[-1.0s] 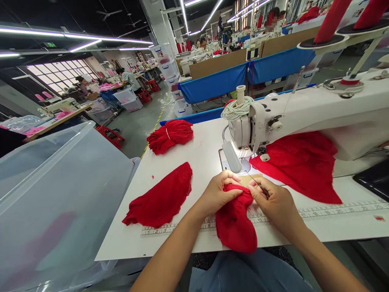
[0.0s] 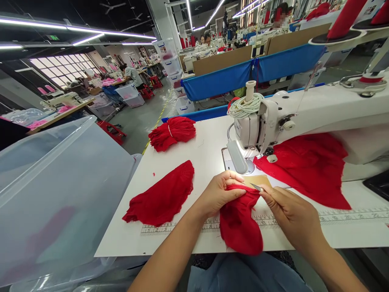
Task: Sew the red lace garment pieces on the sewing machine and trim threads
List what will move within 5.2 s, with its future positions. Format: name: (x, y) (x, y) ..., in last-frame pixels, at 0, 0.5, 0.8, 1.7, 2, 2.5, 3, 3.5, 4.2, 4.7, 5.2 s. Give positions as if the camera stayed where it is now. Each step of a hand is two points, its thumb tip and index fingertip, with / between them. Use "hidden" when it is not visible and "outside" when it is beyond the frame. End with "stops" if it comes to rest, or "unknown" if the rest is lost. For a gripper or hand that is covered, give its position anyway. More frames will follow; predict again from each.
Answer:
left hand: (254, 192)/(243, 183) (253, 191)/(244, 183) (252, 191)/(243, 183) (251, 192)/(244, 184) (248, 189)/(246, 189) (245, 187)/(241, 188) (241, 191)/(242, 192) (245, 192)/(244, 193) (245, 189)/(245, 192) (250, 188)/(249, 181) (246, 192)/(249, 182)
right hand: (265, 195)/(258, 187) (262, 201)/(257, 190) (261, 197)/(256, 187) (254, 191)/(250, 187) (252, 190)/(250, 191) (255, 189)/(253, 191) (255, 197)/(255, 185) (253, 195)/(248, 189) (258, 195)/(251, 186) (264, 203)/(257, 188) (261, 197)/(256, 185)

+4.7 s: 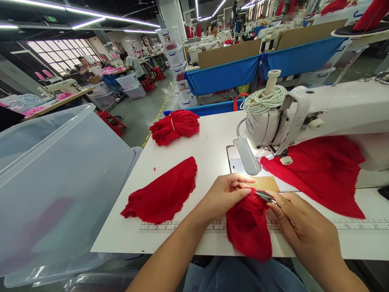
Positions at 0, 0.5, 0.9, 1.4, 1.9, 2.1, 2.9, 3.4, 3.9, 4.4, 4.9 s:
metal thread snips: (267, 198) (265, 193) (282, 197) (289, 201) (265, 196) (282, 194) (284, 196) (294, 191) (289, 209) (281, 204) (287, 201)
left hand: (262, 192)/(259, 183) (256, 195)/(259, 184) (261, 197)/(260, 185) (265, 194)/(255, 195) (266, 193)/(255, 195) (267, 193)/(255, 193) (271, 197)/(259, 196) (267, 193)/(258, 193) stops
right hand: (274, 208)/(266, 190) (271, 201)/(265, 188) (266, 189)/(264, 196) (276, 196)/(274, 193) (269, 201)/(261, 193) (280, 196)/(271, 189) (269, 194)/(267, 200) (280, 188)/(282, 202) (282, 208)/(270, 198) (274, 202)/(264, 196) (276, 196)/(273, 197)

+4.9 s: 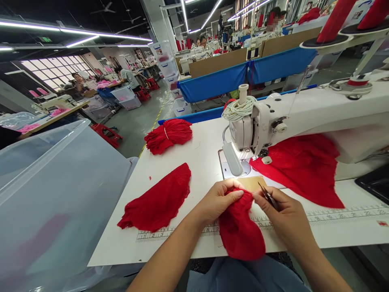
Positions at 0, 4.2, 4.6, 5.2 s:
small red lace piece: (240, 225) hidden (242, 229) (241, 217)
metal thread snips: (269, 198) hidden hidden (323, 217)

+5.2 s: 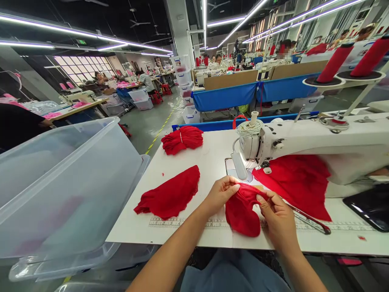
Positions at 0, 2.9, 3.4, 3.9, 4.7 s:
small red lace piece: (243, 210) (233, 206) (244, 204) (241, 211) (239, 212)
left hand: (244, 185)/(240, 188) (244, 189)/(235, 191) (246, 186)/(239, 191) (246, 189)/(246, 190) (252, 193)/(247, 193)

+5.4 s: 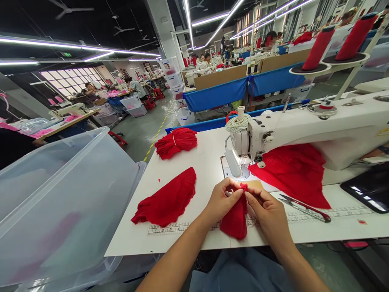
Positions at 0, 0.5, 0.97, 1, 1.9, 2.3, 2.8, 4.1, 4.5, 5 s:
small red lace piece: (236, 215) (250, 221) (257, 224) (257, 224) (241, 219) (246, 221) (234, 219) (254, 208) (257, 214) (248, 215)
left hand: (246, 189)/(240, 191) (242, 185)/(245, 187) (245, 190)/(239, 196) (244, 189)/(239, 195) (250, 201)/(244, 201) (246, 195)/(240, 197) (241, 187)/(237, 193) (244, 191)/(244, 191) (254, 204)/(247, 196) (249, 195)/(243, 201)
right hand: (244, 193)/(242, 190) (256, 198)/(258, 199) (264, 200)/(269, 205) (265, 201)/(270, 206) (247, 206)/(248, 206) (261, 202)/(259, 203) (241, 211)/(245, 202) (253, 196)/(247, 193) (255, 196)/(244, 194) (246, 199)/(241, 194)

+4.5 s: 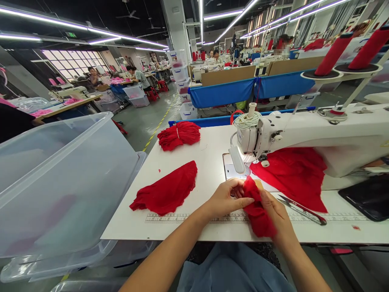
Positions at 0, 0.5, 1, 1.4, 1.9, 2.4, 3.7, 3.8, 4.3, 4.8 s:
small red lace piece: (258, 209) (249, 209) (249, 213) (247, 210) (248, 210) (249, 214) (243, 221) (238, 222) (239, 224) (242, 224)
left hand: (257, 199)/(249, 192) (253, 190)/(245, 196) (252, 202)/(243, 191) (241, 189)/(242, 190) (245, 185)/(240, 188) (246, 184)/(244, 190) (249, 202)/(243, 195) (246, 201)/(241, 193) (234, 194)/(230, 194) (239, 198)/(244, 195)
right hand: (257, 192)/(246, 191) (248, 195)/(243, 190) (251, 190)/(245, 189) (255, 189)/(249, 182) (249, 189)/(252, 183) (256, 185)/(250, 182) (242, 201)/(237, 196) (242, 203)/(236, 201) (242, 196)/(241, 200) (248, 193)/(247, 193)

